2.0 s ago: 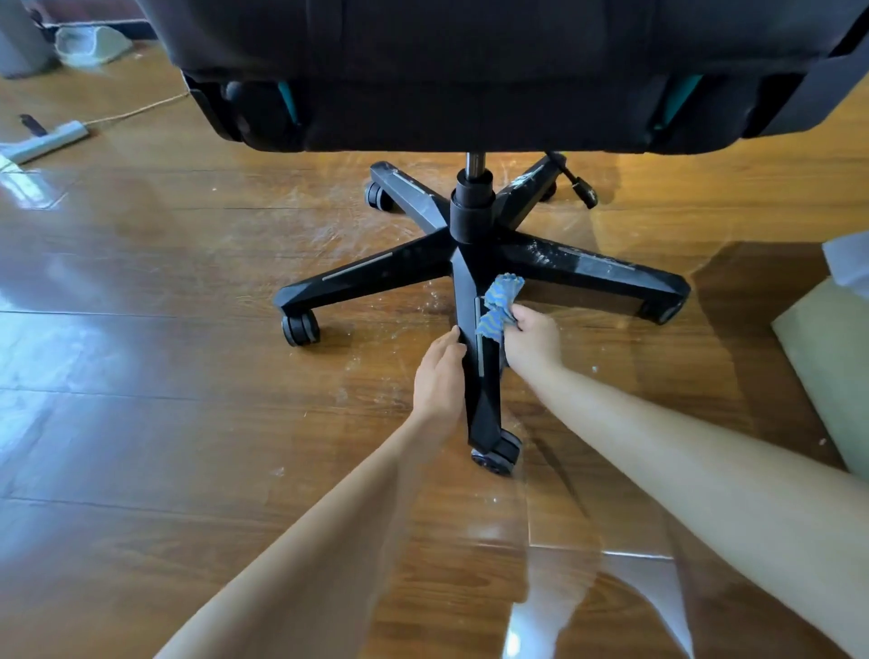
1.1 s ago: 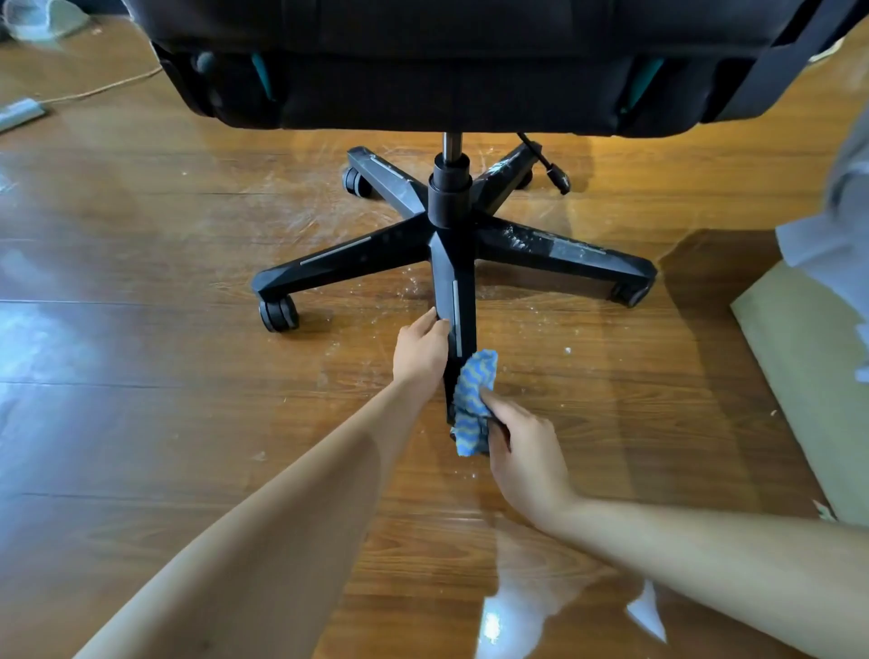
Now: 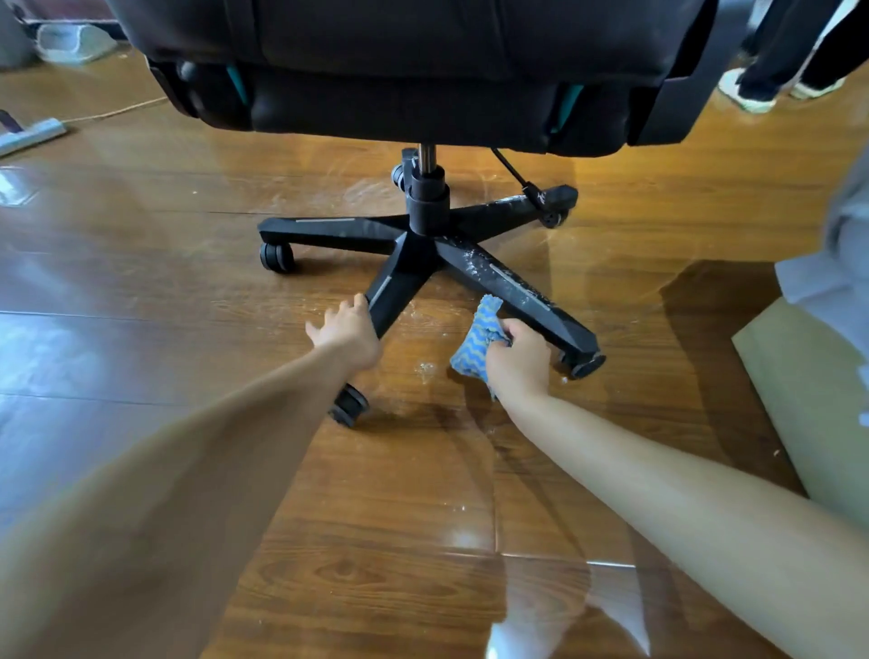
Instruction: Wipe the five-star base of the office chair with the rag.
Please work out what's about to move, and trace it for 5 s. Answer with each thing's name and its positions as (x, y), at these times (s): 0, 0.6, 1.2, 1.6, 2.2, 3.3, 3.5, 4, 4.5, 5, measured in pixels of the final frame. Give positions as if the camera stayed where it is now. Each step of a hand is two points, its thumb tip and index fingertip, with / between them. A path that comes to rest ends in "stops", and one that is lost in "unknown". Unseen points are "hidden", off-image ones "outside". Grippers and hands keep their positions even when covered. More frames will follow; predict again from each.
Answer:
blue patterned rag: (478, 341) (558, 307) (517, 260) (481, 219) (516, 201) (390, 288) (390, 261) (387, 264) (387, 285) (396, 312)
black office chair: (428, 125) (429, 116) (415, 122) (405, 126) (395, 119) (389, 145) stops
left hand: (367, 355)/(358, 300) (542, 355)/(542, 354) unknown
right hand: (508, 347)/(495, 327) (589, 319)/(577, 303) unknown

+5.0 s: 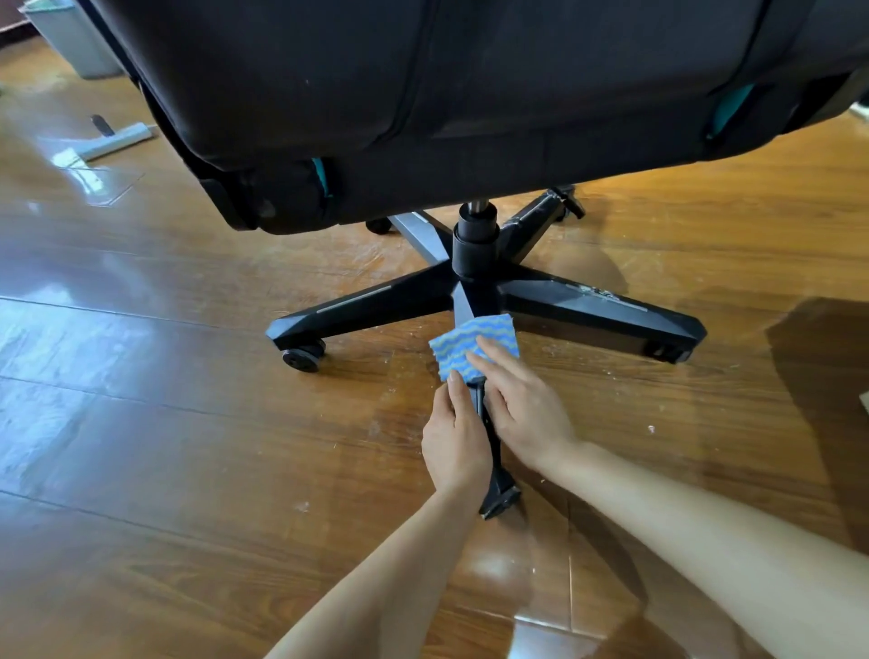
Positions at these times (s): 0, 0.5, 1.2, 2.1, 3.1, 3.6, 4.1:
blue patterned rag: (472, 345) (490, 309) (503, 294) (493, 373) (487, 345) (486, 377) (481, 418)
left hand: (447, 376)/(467, 371) (450, 377)/(457, 372) (462, 371)/(469, 370) (453, 382)/(485, 383) (436, 406)/(468, 395) (436, 405)/(471, 403) (428, 412)/(473, 425)
right hand: (493, 384)/(471, 354) (487, 347)/(497, 314) (507, 294)/(506, 295) (521, 412)/(498, 404) (524, 390)/(511, 394) (525, 415)/(514, 426) (513, 456)/(470, 429)

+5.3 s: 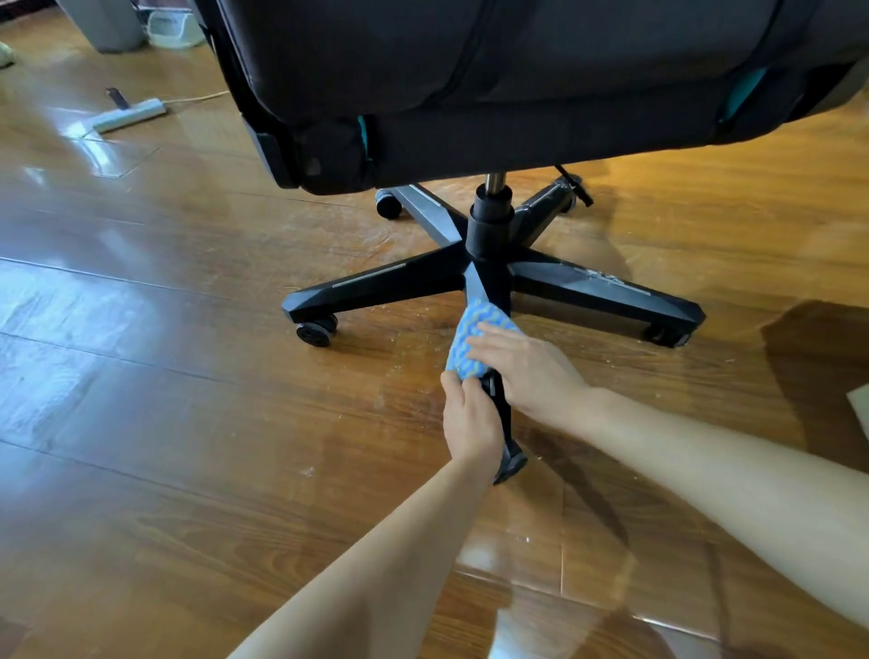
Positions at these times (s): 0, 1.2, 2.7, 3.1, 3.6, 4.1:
blue patterned rag: (477, 337) (483, 361) (525, 371) (454, 298) (462, 307) (522, 353)
black office chair: (497, 147) (497, 147) (425, 168) (428, 178) stops
left hand: (464, 387)/(476, 387) (509, 405)/(458, 389) (423, 371)/(370, 326) (421, 370)/(373, 319) (432, 371)/(382, 314) (460, 364)/(439, 305)
right hand: (511, 369)/(472, 351) (528, 399)/(481, 374) (550, 406)/(527, 375) (472, 315)/(459, 285) (488, 335)/(463, 295) (550, 407)/(510, 359)

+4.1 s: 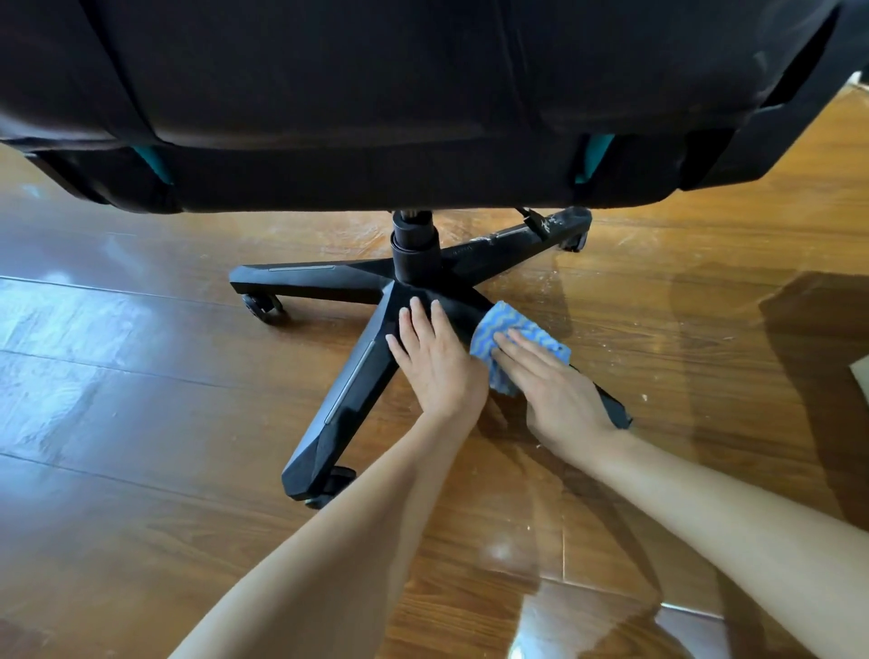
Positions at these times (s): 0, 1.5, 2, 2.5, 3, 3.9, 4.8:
blue patterned rag: (513, 342) (577, 393) (470, 285) (575, 386) (459, 301) (525, 353) (540, 326)
left hand: (452, 357)/(428, 299) (472, 374)/(449, 313) (443, 370)/(454, 309) (475, 379)/(453, 312) (436, 375)/(428, 328) (467, 375)/(463, 341) (470, 335)/(433, 310)
right hand: (544, 395)/(502, 349) (624, 433)/(588, 379) (490, 298)/(489, 292) (615, 409)/(594, 378) (471, 327)/(446, 285) (544, 400)/(516, 378) (553, 323)/(549, 345)

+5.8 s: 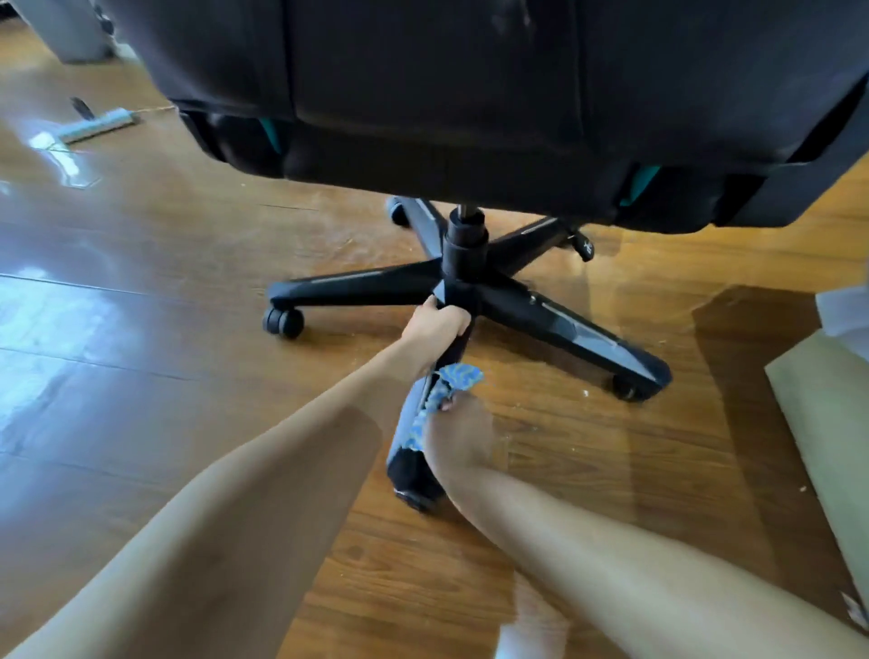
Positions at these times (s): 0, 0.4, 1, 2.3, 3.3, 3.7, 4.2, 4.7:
blue patterned rag: (443, 395) (461, 351) (610, 263) (571, 278) (515, 336) (539, 310) (546, 302) (504, 376)
black office chair: (470, 167) (586, 160) (647, 161) (640, 158) stops
left hand: (460, 327)/(458, 319) (436, 288)/(439, 282) (523, 388)/(492, 368) (484, 381)/(495, 370) (460, 361)/(482, 395) (451, 367)/(477, 391) (444, 376)/(444, 354) (468, 342)/(465, 343)
right hand: (450, 413)/(441, 416) (459, 316)/(447, 316) (635, 290)/(636, 264) (576, 299)/(583, 274) (533, 358)/(510, 340) (553, 332)/(532, 303) (566, 313)/(548, 284) (506, 401)/(479, 372)

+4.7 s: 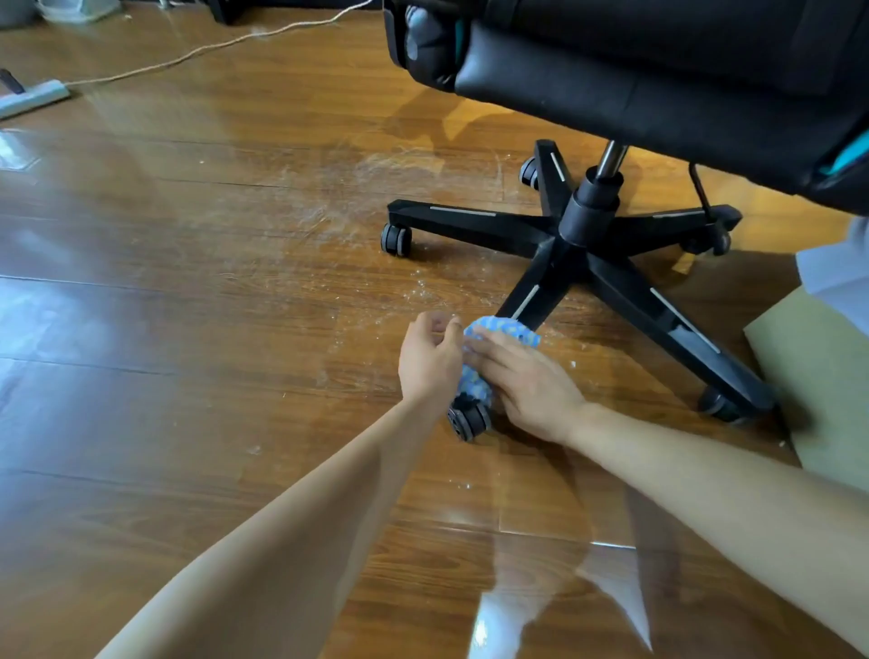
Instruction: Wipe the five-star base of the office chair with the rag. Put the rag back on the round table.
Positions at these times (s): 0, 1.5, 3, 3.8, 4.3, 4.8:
blue patterned rag: (492, 351) (476, 349) (469, 381) (440, 302) (425, 375) (456, 284)
left hand: (453, 318)/(450, 319) (437, 324)/(451, 360) (436, 302)/(436, 312) (395, 280)/(431, 291) (356, 277)/(392, 296) (368, 102)/(387, 138)
right hand: (495, 376)/(466, 349) (453, 367)/(488, 348) (465, 401)/(454, 386) (459, 296)/(446, 274) (442, 379)/(432, 376) (496, 290)/(474, 257)

